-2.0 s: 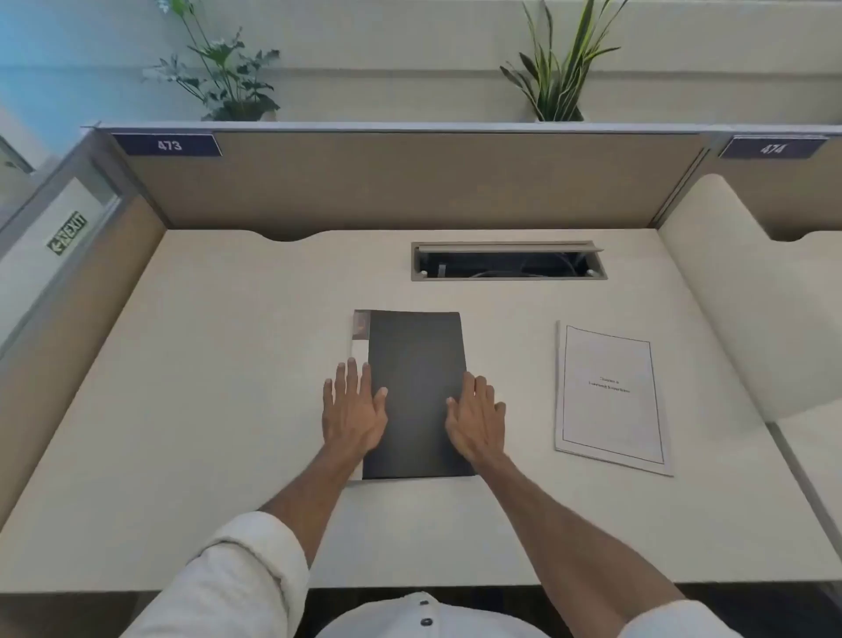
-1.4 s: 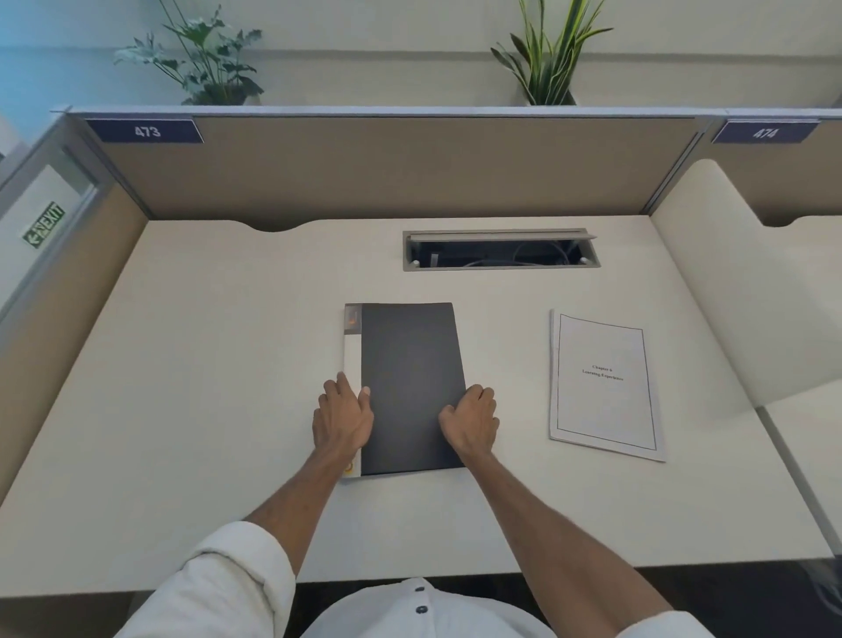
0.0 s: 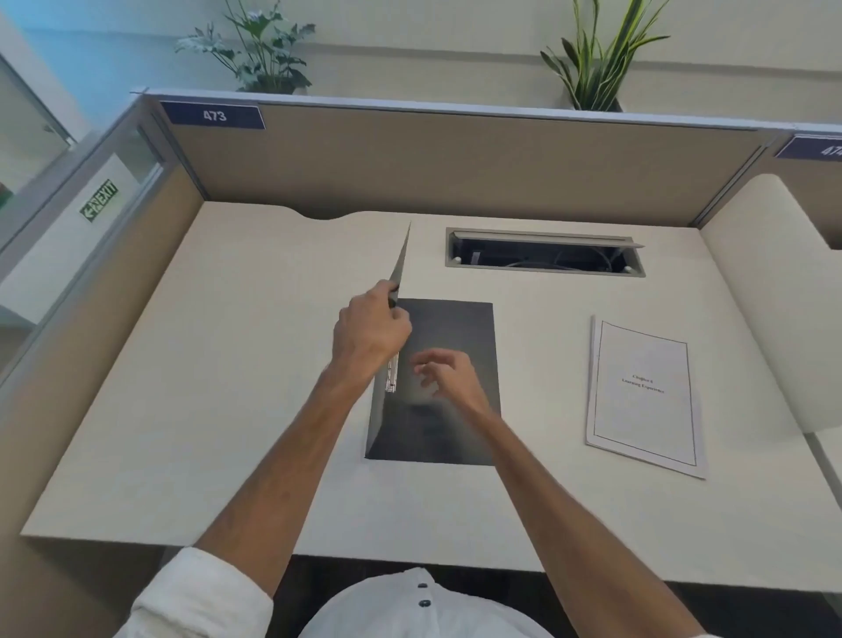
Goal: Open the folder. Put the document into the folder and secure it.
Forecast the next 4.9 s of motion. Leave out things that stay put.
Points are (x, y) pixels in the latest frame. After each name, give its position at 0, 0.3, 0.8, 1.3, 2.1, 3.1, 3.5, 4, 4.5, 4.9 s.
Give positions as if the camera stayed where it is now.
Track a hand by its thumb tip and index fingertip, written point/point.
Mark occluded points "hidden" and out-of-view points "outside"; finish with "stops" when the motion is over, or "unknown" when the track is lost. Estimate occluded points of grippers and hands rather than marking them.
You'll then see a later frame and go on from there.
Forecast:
dark grey clip folder: (429, 379) (385, 374) (372, 379) stops
left hand: (396, 310)/(393, 283) (322, 332)/(309, 272) (285, 359)/(252, 328) (297, 362)/(269, 340) (392, 382)/(385, 342) (384, 366)/(393, 357) (386, 350)/(386, 348) (381, 336)/(393, 321) (386, 344)/(392, 315) (466, 347)/(465, 318)
right hand: (427, 373)/(408, 366) (403, 413)/(403, 377) (407, 402)/(413, 368) (406, 403)/(414, 369) (448, 379)/(457, 348) (450, 379)/(459, 349) (449, 378)/(458, 348) (449, 379)/(458, 348) (450, 378)/(459, 348) (520, 380)/(529, 348)

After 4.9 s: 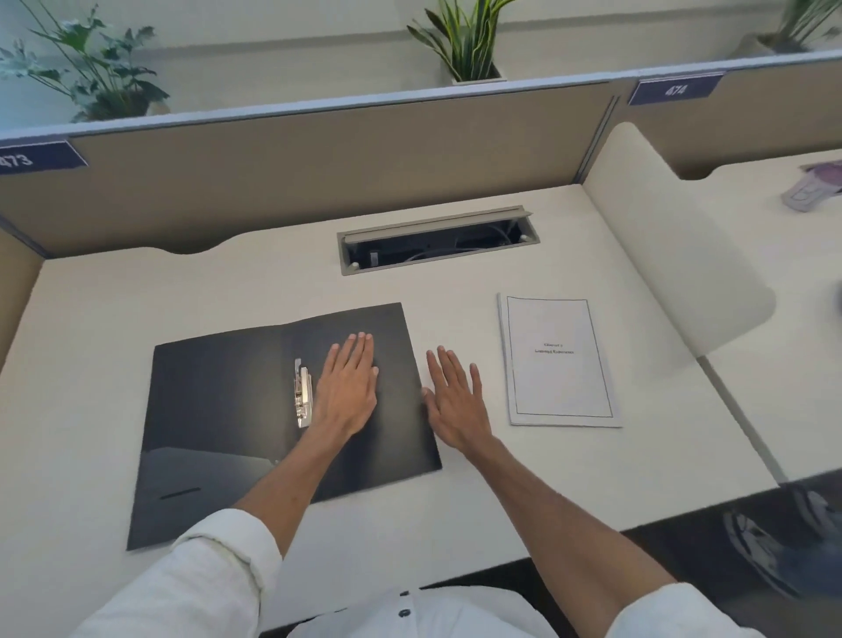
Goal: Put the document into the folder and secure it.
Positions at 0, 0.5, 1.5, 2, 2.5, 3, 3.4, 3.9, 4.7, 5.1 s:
white printed document: (555, 358) (555, 358) (561, 357) (555, 346) (448, 356) (375, 383) (366, 389) (358, 393) stops
left hand: (371, 363)/(365, 332) (504, 371)/(490, 344) (527, 371)/(509, 359) (508, 361)/(492, 345) (390, 389)/(392, 365) (314, 427)/(315, 410) (300, 430)/(306, 417) (291, 435)/(302, 424) (299, 444)/(309, 454) (302, 445)/(306, 455)
right hand: (432, 384)/(436, 348) (574, 378)/(578, 345) (612, 362)/(614, 357) (604, 357)/(606, 362) (497, 363)/(493, 370) (421, 384)/(414, 387) (409, 388)/(403, 386) (395, 385)/(403, 382) (409, 390)/(417, 381) (410, 388)/(415, 382)

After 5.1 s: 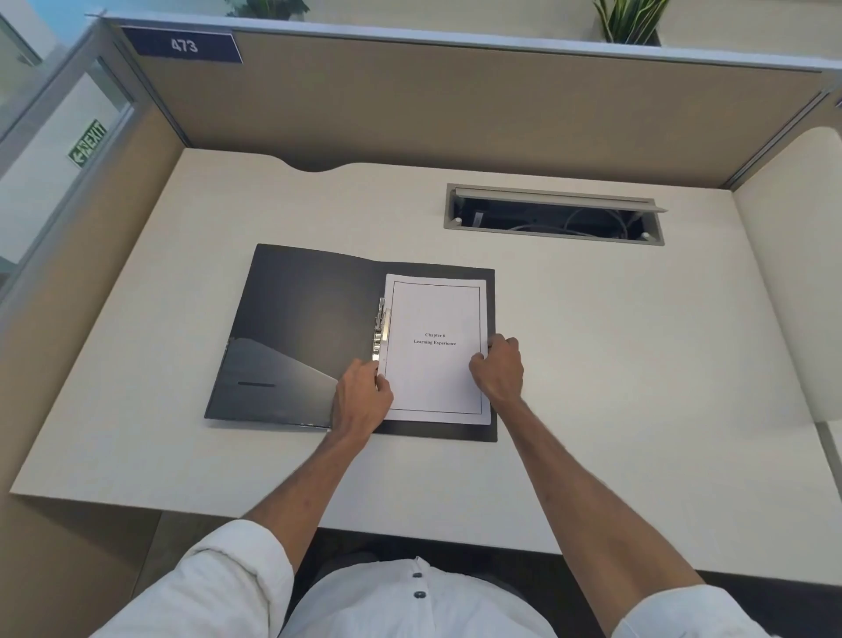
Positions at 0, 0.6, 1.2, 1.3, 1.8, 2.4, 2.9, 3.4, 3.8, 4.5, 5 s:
left hand: (374, 378)/(375, 388) (369, 377)/(367, 374) (403, 419)/(395, 346) (404, 421)/(398, 347) (401, 419)/(394, 349) (399, 392)/(374, 343) (389, 383)/(377, 374) (398, 396)/(379, 379) (390, 394)/(376, 375) (369, 331)/(362, 305) (365, 325)/(381, 289)
right hand: (487, 357)/(492, 353) (488, 343)/(494, 342) (425, 290)/(427, 270) (423, 287)/(427, 271) (426, 285)/(429, 273) (453, 284)/(458, 269) (487, 358)/(488, 353) (481, 361)/(484, 361) (485, 364)/(488, 360) (423, 361)/(424, 323) (420, 361)/(423, 324)

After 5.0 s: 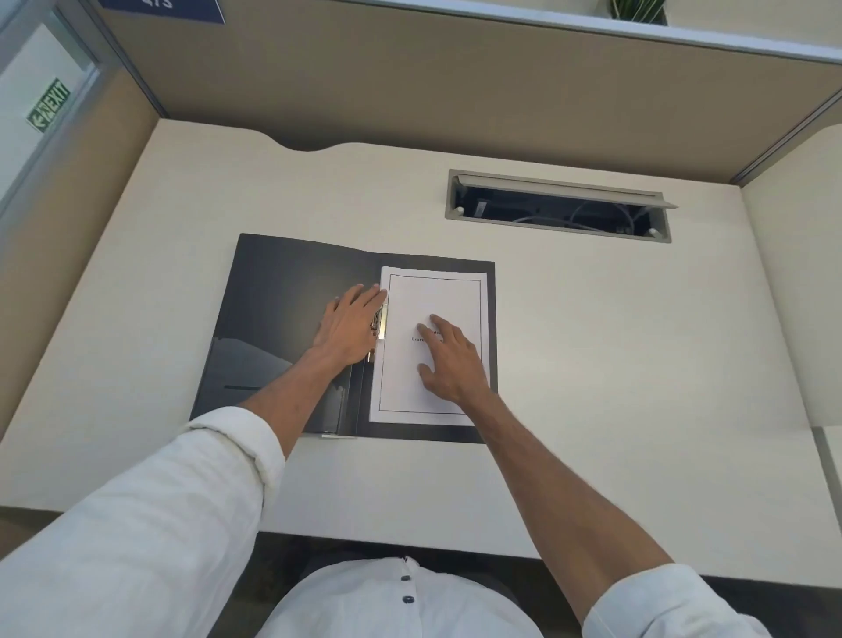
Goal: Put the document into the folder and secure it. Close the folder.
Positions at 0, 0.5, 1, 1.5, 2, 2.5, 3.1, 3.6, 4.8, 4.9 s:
dark grey clip folder: (357, 339) (357, 339) (357, 339) (357, 339) (357, 339) (357, 339) (358, 342) (350, 340) (445, 349) (447, 351)
left hand: (362, 323)/(380, 285) (369, 304)/(374, 306) (370, 338)/(371, 335) (373, 347)/(352, 312) (373, 352)/(356, 313) (357, 352)/(346, 315) (229, 349)/(202, 325) (198, 340)/(204, 315) (429, 367)/(427, 329) (426, 370)/(422, 333)
right hand: (421, 363)/(424, 323) (423, 364)/(426, 323) (423, 363)/(425, 323) (424, 364)/(424, 323) (423, 364)/(424, 323) (424, 364)/(425, 322) (314, 366)/(306, 322) (307, 370)/(303, 325) (494, 335)/(491, 345) (502, 345)/(502, 350)

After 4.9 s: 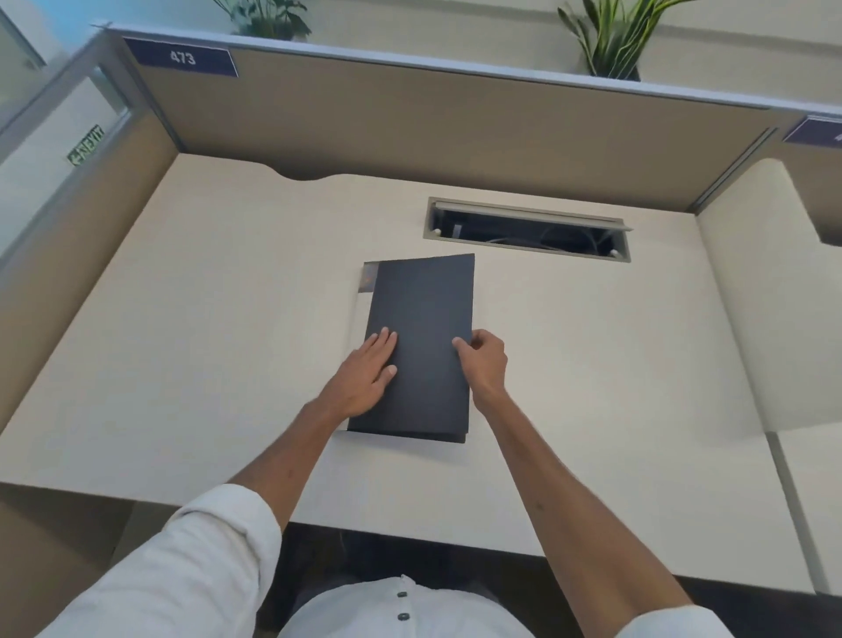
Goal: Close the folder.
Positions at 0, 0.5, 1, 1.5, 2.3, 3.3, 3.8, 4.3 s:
dark grey clip folder: (413, 349) (414, 351) (411, 349) (377, 332) (349, 261) (366, 225) stops
left hand: (391, 363)/(391, 331) (383, 376)/(382, 340) (385, 378)/(384, 344) (350, 366)/(349, 330) (321, 289)/(322, 261) (340, 250)/(342, 223) (341, 249)/(342, 223) (346, 247)/(348, 221)
right hand: (461, 342)/(463, 349) (464, 365)/(468, 346) (424, 376)/(429, 340) (377, 366)/(389, 329) (349, 289)/(361, 260) (364, 251)/(377, 225) stops

